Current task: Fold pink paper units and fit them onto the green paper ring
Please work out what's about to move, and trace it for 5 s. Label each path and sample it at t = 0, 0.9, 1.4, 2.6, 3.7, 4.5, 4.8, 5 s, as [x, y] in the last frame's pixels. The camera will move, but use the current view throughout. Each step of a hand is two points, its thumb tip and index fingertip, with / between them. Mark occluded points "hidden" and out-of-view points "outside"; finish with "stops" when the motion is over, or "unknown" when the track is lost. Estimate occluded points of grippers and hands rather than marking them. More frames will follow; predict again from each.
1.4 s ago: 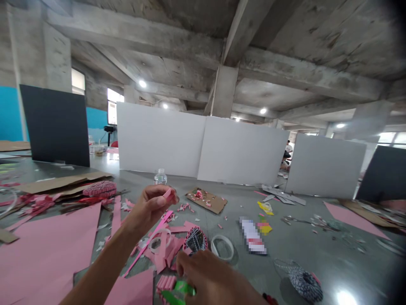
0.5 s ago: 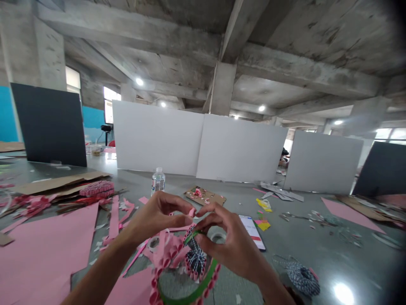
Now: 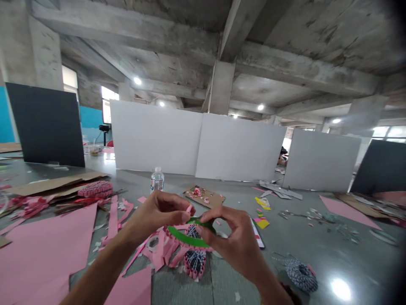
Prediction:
green paper ring with pink folded units: [189, 236] [192, 237] [195, 239] [199, 233] [193, 236] [190, 247] stops
small folded pink paper unit: [190, 209] [193, 210] [192, 213] [187, 224] hidden hidden hidden hidden
left hand: [192, 218]/[192, 214] [195, 216]/[197, 213] [194, 220]/[195, 217] [188, 231]/[191, 221] [193, 226]/[194, 199] [192, 218]/[196, 208] [191, 218]/[194, 216] [191, 218]/[196, 213]
right hand: [201, 230]/[199, 226] [202, 224]/[201, 221] [202, 224]/[201, 221] [200, 230]/[200, 227] [201, 212]/[204, 213] stops

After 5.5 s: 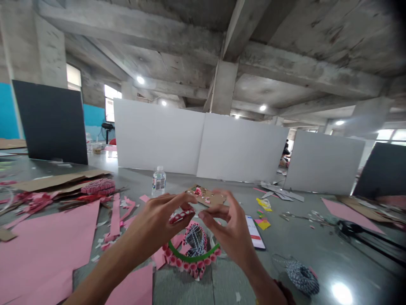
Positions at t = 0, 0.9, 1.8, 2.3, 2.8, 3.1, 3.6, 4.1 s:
green paper ring with pink folded units: [192, 246] [191, 233] [188, 224] [178, 230] [171, 279] [175, 277] [175, 282] [180, 282]
pink paper strip: hidden hidden hidden hidden [189, 232] [198, 216] stops
left hand: [192, 214]/[196, 205] [192, 215]/[195, 215] [191, 220]/[202, 211] [177, 232]/[182, 223] [166, 282]/[180, 263] [172, 291]/[184, 267] [176, 288]/[182, 268] [176, 265]/[190, 258]
right hand: [201, 213]/[207, 197] [198, 218]/[196, 209] [190, 234]/[197, 194] [181, 266]/[178, 257] [186, 231]/[187, 233] [195, 219]/[193, 213] [193, 219]/[194, 219] [196, 213]/[198, 212]

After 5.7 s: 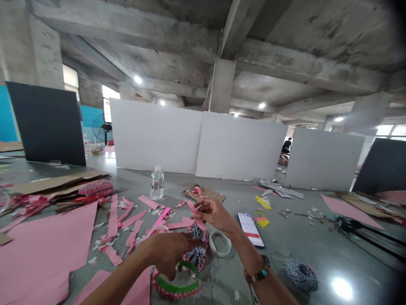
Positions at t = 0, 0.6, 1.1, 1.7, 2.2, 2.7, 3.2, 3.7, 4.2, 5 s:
pink paper strip: [196, 214] [199, 214] [202, 200] [203, 190] [196, 194] [201, 199] [202, 201] [192, 203] [194, 201] [207, 201]
right hand: [191, 218]/[194, 209] [193, 212]/[199, 209] [195, 205]/[206, 205] [194, 192]/[201, 196] [190, 205]/[201, 202] [191, 202]/[196, 200] [192, 204]/[192, 200] [191, 202]/[190, 201] unknown

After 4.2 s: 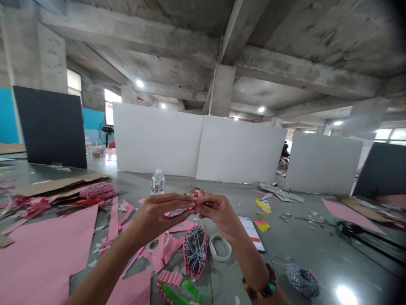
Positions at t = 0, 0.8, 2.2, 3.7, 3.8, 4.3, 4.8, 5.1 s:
pink paper strip: [195, 203] [208, 203] [211, 203] [210, 205] [210, 204] [209, 203] [203, 207] [203, 211]

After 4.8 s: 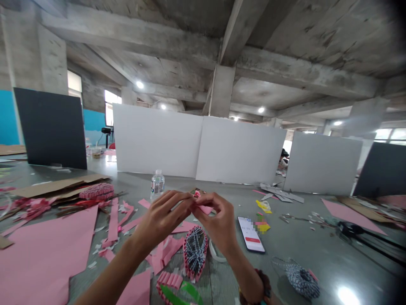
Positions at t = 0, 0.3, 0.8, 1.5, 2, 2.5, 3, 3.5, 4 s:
pink paper strip: [203, 208] [202, 212] [207, 207] [197, 205] [197, 204] [195, 208] [194, 218] [194, 220] [196, 215]
left hand: [190, 208]/[194, 204] [189, 209]/[196, 207] [196, 214]/[201, 205] [191, 209]/[197, 206] [192, 208]/[196, 203] [198, 213]/[200, 209] [203, 221]/[206, 216] [202, 223]/[207, 220] [195, 219]/[201, 211]
right hand: [193, 207]/[195, 205] [197, 206]/[195, 210] [195, 209]/[205, 205] [198, 205]/[205, 201] [193, 208]/[201, 204] [196, 211]/[195, 201] [194, 224]/[189, 190] [195, 230]/[190, 190] [199, 202]/[194, 192]

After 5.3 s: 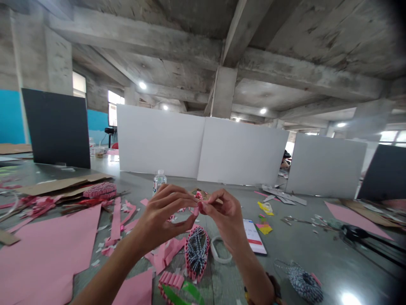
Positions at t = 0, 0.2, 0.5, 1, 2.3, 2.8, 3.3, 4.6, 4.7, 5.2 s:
right hand: [202, 203]/[210, 205] [201, 206]/[206, 205] [197, 210]/[202, 208] [197, 213]/[202, 208] [201, 209]/[206, 210] [202, 210]/[205, 212] [199, 211]/[204, 211] [198, 206]/[199, 203] [199, 206]/[196, 201] [197, 213]/[200, 198]

